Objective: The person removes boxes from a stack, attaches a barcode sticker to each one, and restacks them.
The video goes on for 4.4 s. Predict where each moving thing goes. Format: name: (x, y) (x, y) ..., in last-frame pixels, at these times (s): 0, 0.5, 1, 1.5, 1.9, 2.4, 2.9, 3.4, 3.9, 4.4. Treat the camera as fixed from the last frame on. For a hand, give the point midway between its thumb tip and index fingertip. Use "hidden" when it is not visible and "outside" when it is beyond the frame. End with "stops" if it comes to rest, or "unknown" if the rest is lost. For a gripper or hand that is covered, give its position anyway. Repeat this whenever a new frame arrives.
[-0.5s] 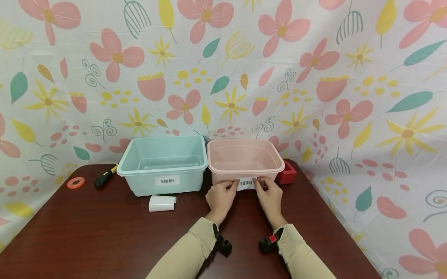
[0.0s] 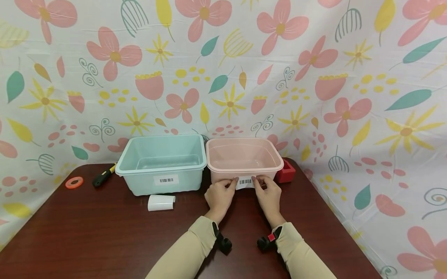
right hand: (262, 179) (261, 179) (262, 179) (262, 179) (264, 178) (259, 183) (261, 183) (258, 184) (264, 187) (263, 189)

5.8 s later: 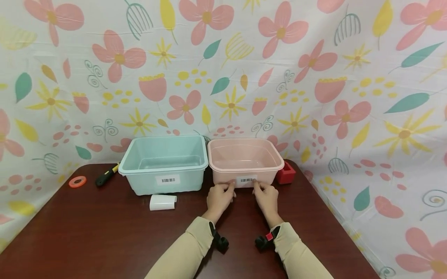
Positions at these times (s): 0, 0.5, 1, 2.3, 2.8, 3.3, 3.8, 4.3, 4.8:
left hand: (242, 189) (237, 192) (220, 196) (146, 159) (133, 161) stops
right hand: (262, 187) (262, 186) (263, 186) (282, 158) (286, 151) (284, 161) (286, 162) (286, 168) (292, 168)

